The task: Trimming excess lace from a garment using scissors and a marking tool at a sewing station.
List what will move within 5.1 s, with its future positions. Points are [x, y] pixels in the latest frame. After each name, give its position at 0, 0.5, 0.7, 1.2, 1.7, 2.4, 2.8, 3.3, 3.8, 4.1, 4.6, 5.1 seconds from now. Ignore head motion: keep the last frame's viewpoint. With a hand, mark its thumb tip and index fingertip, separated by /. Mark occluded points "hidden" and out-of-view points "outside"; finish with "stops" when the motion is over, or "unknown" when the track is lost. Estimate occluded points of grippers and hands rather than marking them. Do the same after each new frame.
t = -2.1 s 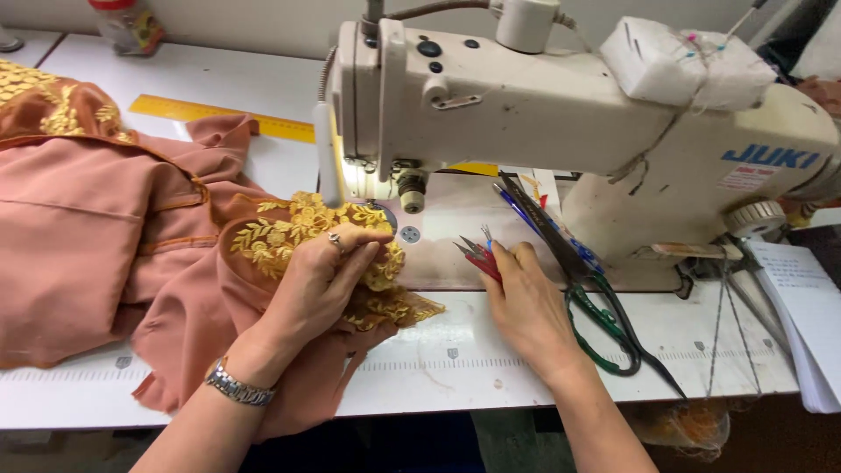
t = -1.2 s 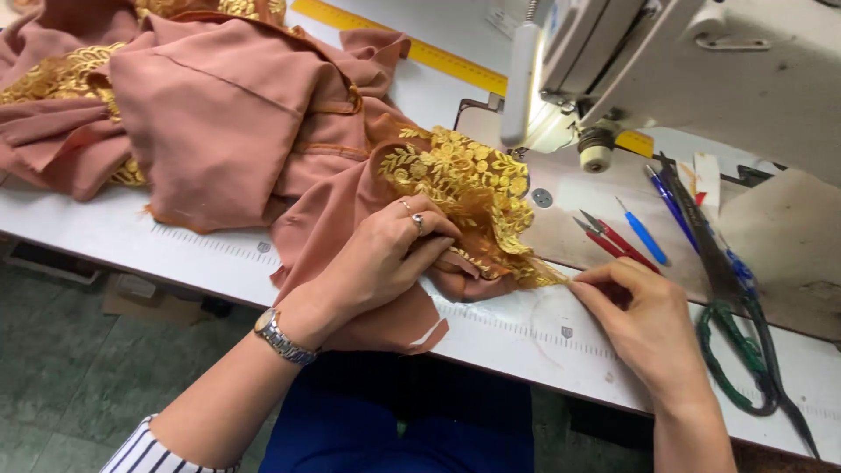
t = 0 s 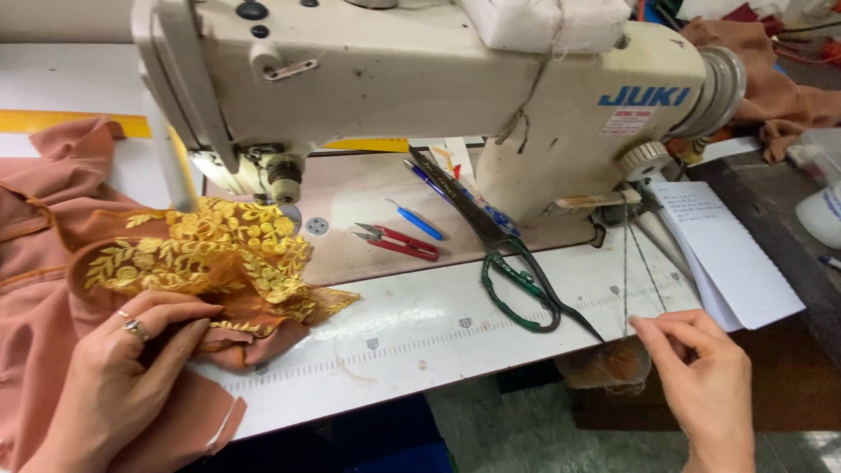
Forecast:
pink garment with gold lace: [92, 282] outside outside outside [156, 277] [147, 271] [1, 281] outside outside outside outside outside
left hand: [201, 327]/[212, 310] [205, 333]/[216, 317] [219, 347]/[217, 323] [212, 346]/[215, 330] [210, 343]/[214, 324] [209, 344]/[213, 325] [218, 346]/[220, 327] [150, 386]/[148, 380] [186, 360]/[198, 358] [173, 328]/[129, 300] [194, 378]/[228, 368] [238, 348]/[239, 363]
right hand: [631, 327]/[632, 332] [343, 317]/[348, 324] [311, 299]/[324, 306] [375, 290]/[373, 304] [652, 336]/[647, 342] [650, 334]/[665, 330] [465, 304]/[466, 311] [254, 349]/[254, 322] [244, 346]/[249, 352] [231, 362]/[245, 373] [234, 360]/[253, 372] [385, 301]/[381, 291]

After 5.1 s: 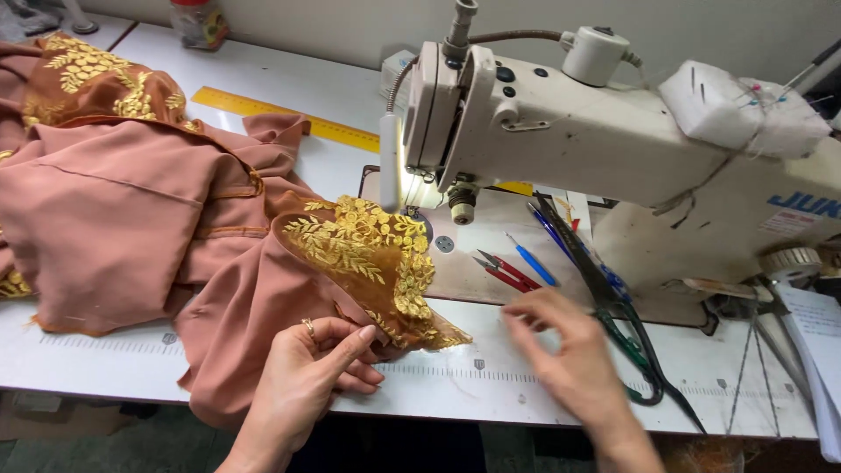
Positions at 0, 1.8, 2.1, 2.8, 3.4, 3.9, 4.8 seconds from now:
pink garment with gold lace: [217, 234] [190, 237] [191, 240] [193, 245] [191, 244] [188, 240] [196, 238]
large green-handled shears: [606, 301] hidden hidden [379, 311] [379, 311] [386, 306] [483, 386]
left hand: [373, 333]/[368, 346] [349, 309]/[339, 325] [354, 310]/[335, 321] [353, 349]/[349, 342] [351, 351]/[358, 341] [355, 337]/[359, 326] [382, 331]/[378, 317]

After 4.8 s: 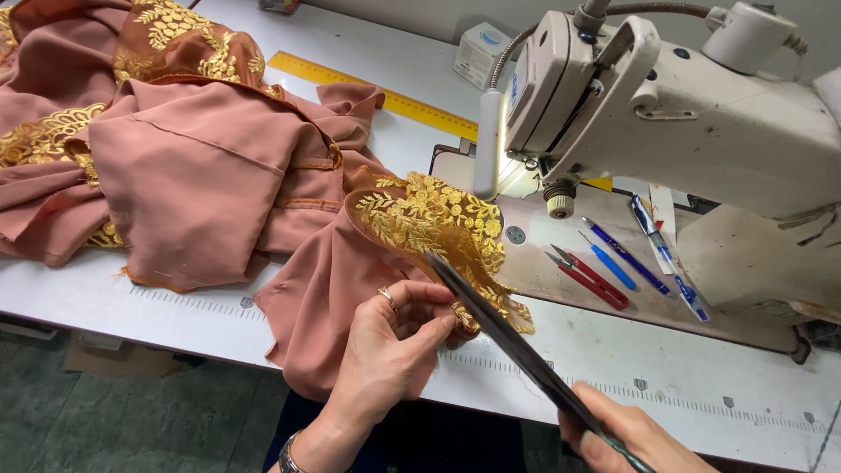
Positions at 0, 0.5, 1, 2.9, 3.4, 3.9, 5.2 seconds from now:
large green-handled shears: [549, 384] [573, 416] [569, 409] [567, 414] [567, 410] [562, 407] [560, 401]
left hand: [454, 316]/[449, 301] [454, 313]/[449, 293] [456, 314]/[450, 293] [450, 315]/[443, 324] stops
right hand: [570, 431]/[570, 444] [637, 468]/[630, 435] [605, 460]/[604, 468] [597, 465]/[588, 462] [597, 465]/[595, 465] [591, 463]/[601, 470] [592, 454]/[599, 462]

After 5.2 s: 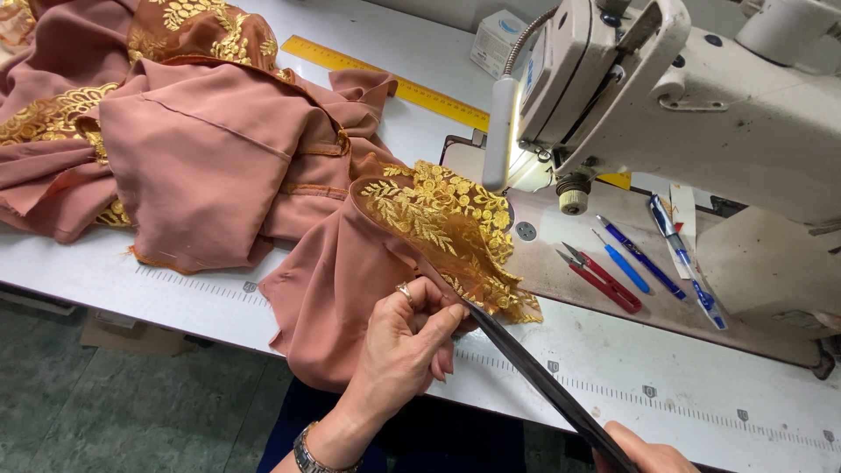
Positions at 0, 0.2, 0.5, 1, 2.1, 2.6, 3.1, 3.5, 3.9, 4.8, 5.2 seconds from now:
left hand: [463, 306]/[449, 323] [462, 304]/[448, 320] [459, 304]/[447, 319] [458, 309]/[449, 318] [456, 312]/[445, 322] [451, 306]/[442, 314] [449, 306]/[437, 316] [443, 305]/[437, 315] [445, 307]/[441, 319] [454, 301]/[446, 316] [453, 302]/[450, 316]

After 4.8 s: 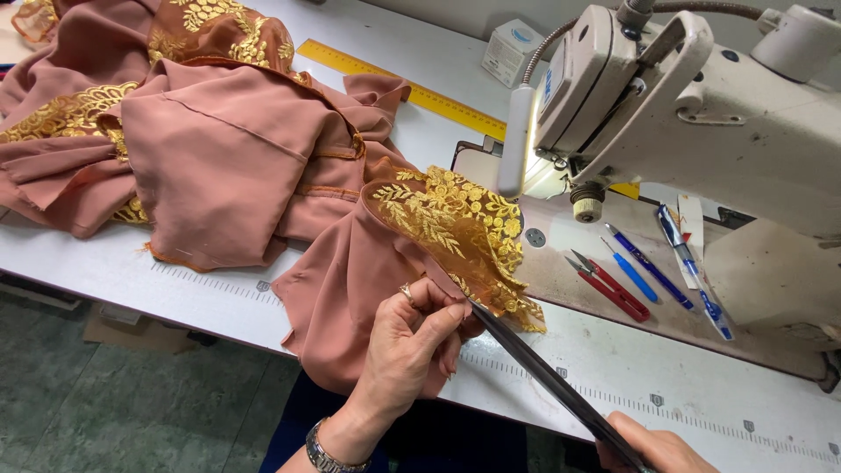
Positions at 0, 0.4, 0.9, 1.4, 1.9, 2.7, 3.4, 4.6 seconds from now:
pink garment with gold lace: [305, 191] [303, 190] [323, 191] [357, 201] [349, 203] [337, 190] [334, 192] [323, 189]
large green-handled shears: [578, 403] [576, 402] [600, 418] [604, 416] [607, 427] [682, 451] [634, 387] [600, 427]
left hand: [465, 304]/[457, 319] [464, 305]/[460, 319] [459, 301]/[454, 313] [452, 290]/[450, 307] [453, 295]/[444, 313] [440, 303]/[430, 311] [442, 303]/[438, 320] [447, 293]/[439, 306]
right hand: [595, 459]/[607, 464] [599, 456]/[610, 463] [624, 461]/[613, 461] [628, 468]/[626, 459] [618, 472]/[625, 461] outside [652, 441]/[642, 426] outside

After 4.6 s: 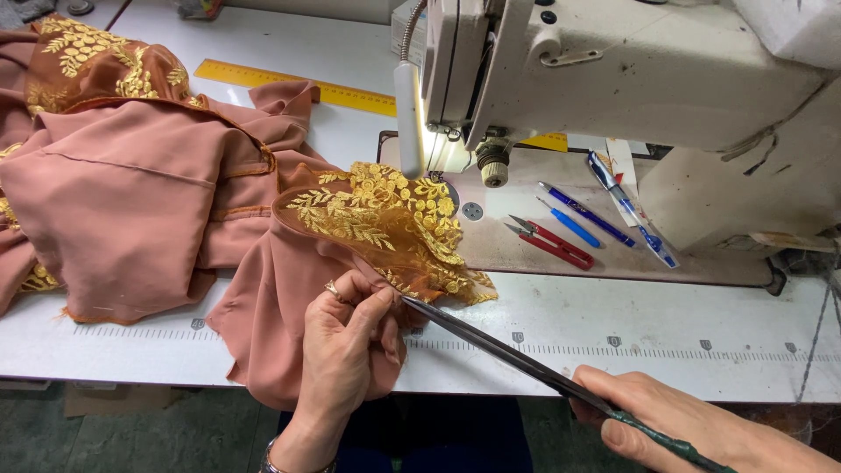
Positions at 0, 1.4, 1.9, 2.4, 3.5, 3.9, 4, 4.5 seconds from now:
large green-handled shears: [562, 385] [550, 368] [554, 371] [554, 369] [547, 367] stops
left hand: [387, 290]/[382, 304] [388, 290]/[387, 304] [388, 291]/[387, 305] [390, 291]/[392, 309] [393, 292]/[388, 308] [396, 292]/[391, 308] [399, 292]/[393, 306] [403, 291]/[399, 303]
right hand: [602, 422]/[592, 433] [580, 409]/[590, 408] [584, 408]/[585, 413] [581, 407]/[583, 415] [584, 401]/[572, 419] [581, 397]/[568, 424] stops

